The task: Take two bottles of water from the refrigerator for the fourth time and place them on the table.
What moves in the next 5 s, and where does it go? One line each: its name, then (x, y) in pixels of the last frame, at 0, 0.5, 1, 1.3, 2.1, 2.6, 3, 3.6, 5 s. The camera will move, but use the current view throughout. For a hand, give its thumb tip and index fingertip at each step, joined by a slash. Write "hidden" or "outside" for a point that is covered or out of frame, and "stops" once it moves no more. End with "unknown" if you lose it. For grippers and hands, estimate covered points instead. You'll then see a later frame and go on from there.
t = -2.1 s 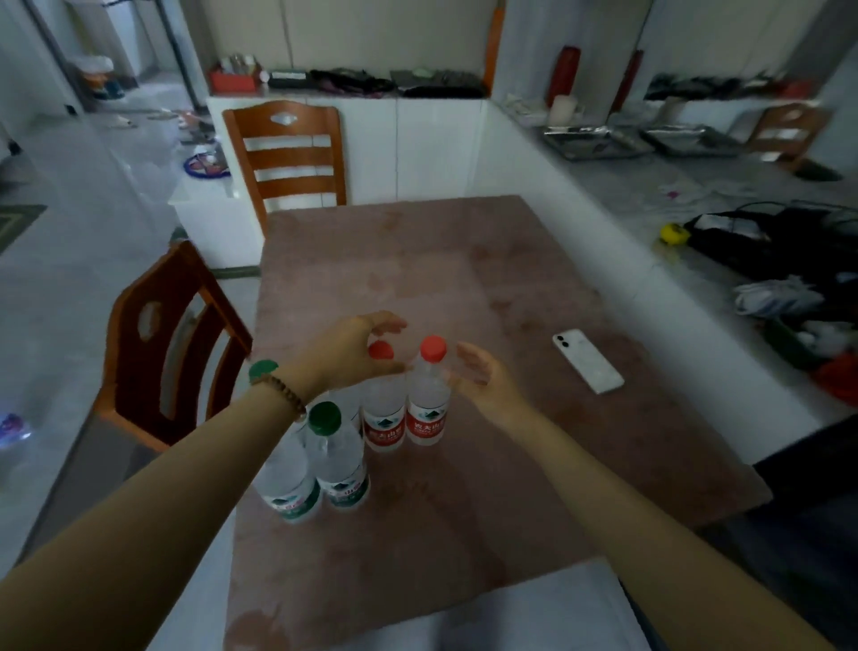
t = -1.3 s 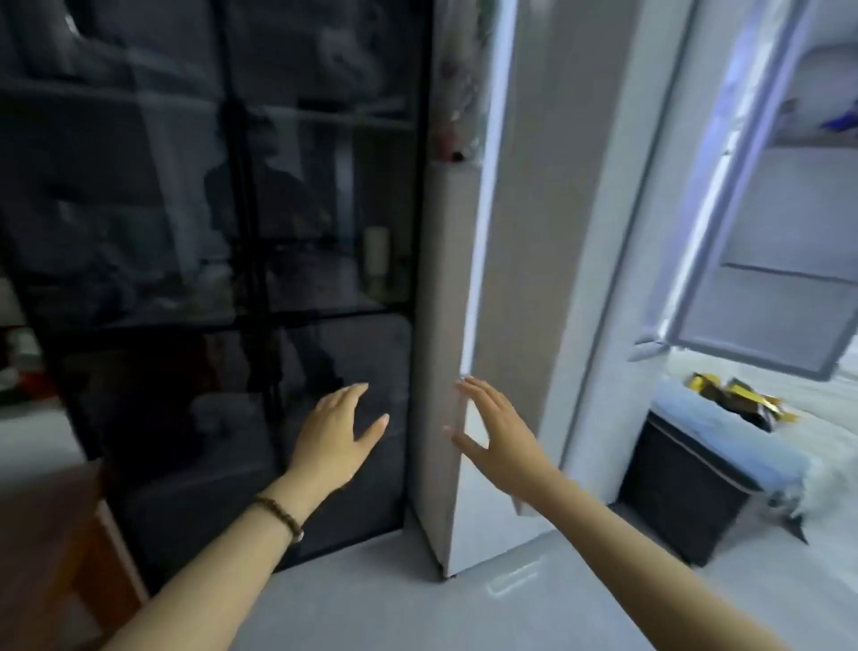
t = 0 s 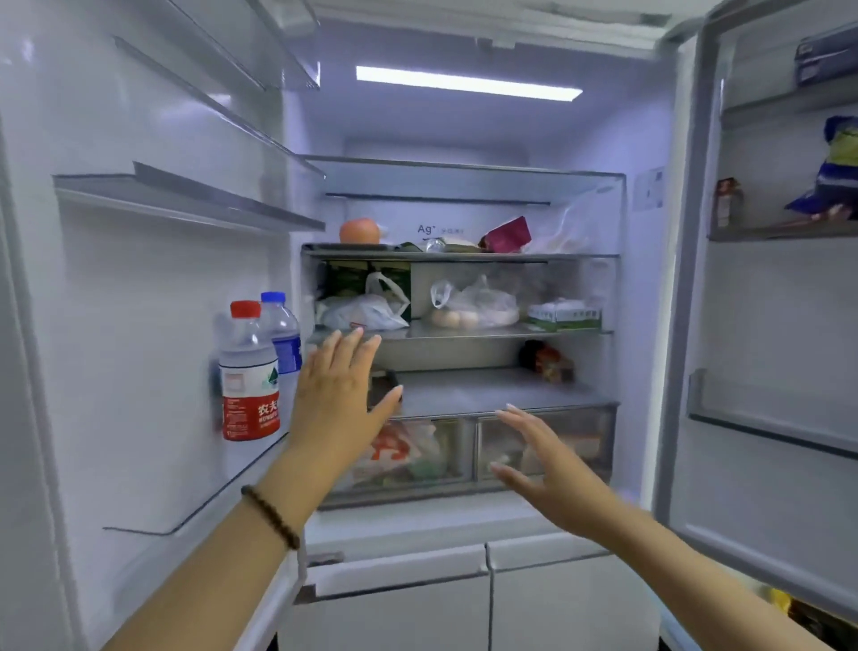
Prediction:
red-capped water bottle with red and white label: (249, 387) (249, 387) (242, 393) (243, 396) (334, 301) (271, 431) hidden hidden outside
blue-capped water bottle with blue label: (283, 360) (283, 360) (283, 360) (288, 357) (382, 292) (348, 364) hidden hidden outside
left hand: (402, 383)/(376, 327) (339, 359)/(292, 309) (284, 316)/(237, 292) (279, 312)/(266, 315) (363, 222)/(350, 234) (271, 207)/(205, 261) unknown
right hand: (487, 464)/(492, 405) (422, 375)/(412, 338) (302, 305)/(290, 280) (279, 298)/(268, 291) (385, 224)/(360, 228) (314, 232)/(280, 247) unknown

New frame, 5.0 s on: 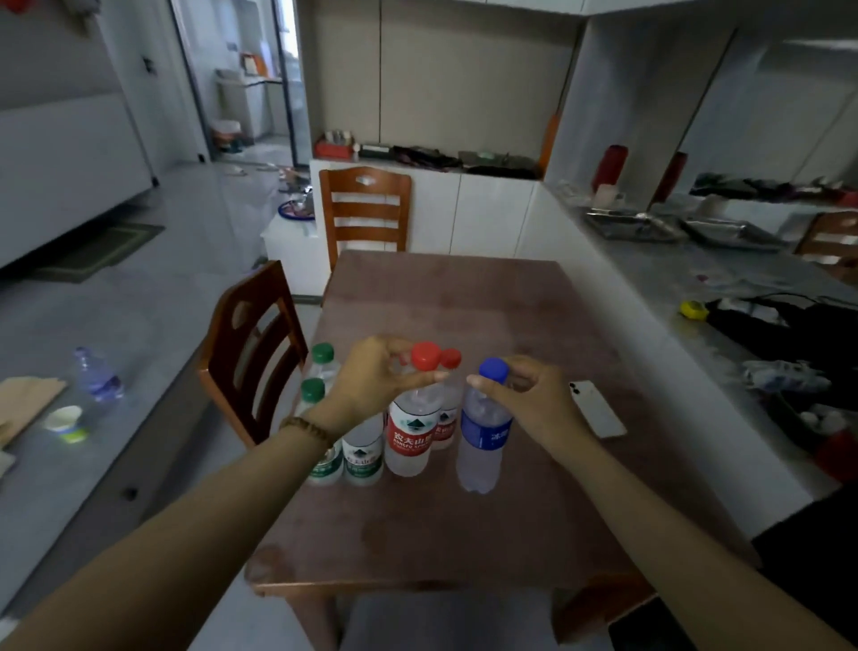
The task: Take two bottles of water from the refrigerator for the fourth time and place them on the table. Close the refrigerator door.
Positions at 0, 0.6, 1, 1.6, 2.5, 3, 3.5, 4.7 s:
red-capped water bottle with red and white label: (413, 416) (408, 416) (407, 427) (406, 430) (402, 459) hidden hidden hidden
blue-capped water bottle with blue label: (484, 430) (451, 425) (447, 430) (445, 429) (443, 439) hidden hidden hidden
left hand: (452, 375)/(438, 372) (425, 398)/(416, 379) (422, 409)/(416, 387) (419, 406)/(411, 384) (550, 347)/(540, 312) unknown
right hand: (469, 376)/(476, 370) (440, 388)/(451, 375) (437, 396)/(446, 384) (435, 394)/(444, 380) (636, 433)/(675, 394) unknown

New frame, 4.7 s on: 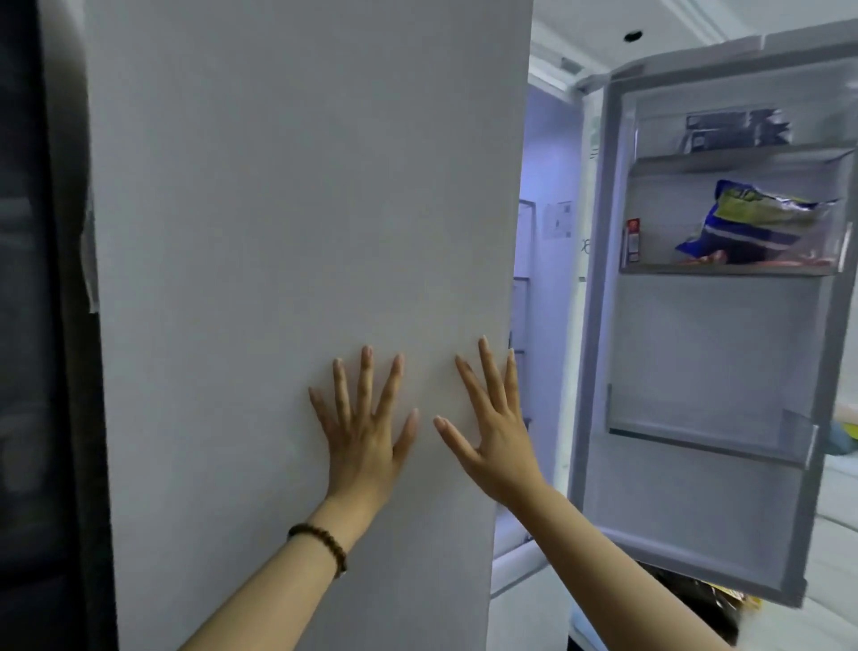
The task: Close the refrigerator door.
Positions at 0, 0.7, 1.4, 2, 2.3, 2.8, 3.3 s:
white refrigerator door with blue energy sticker: (717, 322) (717, 322) (717, 322) (717, 322) (730, 314) (723, 315) (602, 300)
left hand: (416, 409)/(393, 357) (385, 383)/(367, 346) (578, 453)/(512, 415) (820, 387)/(781, 353) (839, 376)/(803, 350) outside/(801, 330) (690, 351)/(600, 330)
right hand: (432, 416)/(457, 349) (416, 371)/(419, 333) (633, 419)/(607, 383) outside (841, 360)/(809, 354) outside/(828, 371) (690, 407)/(665, 367)

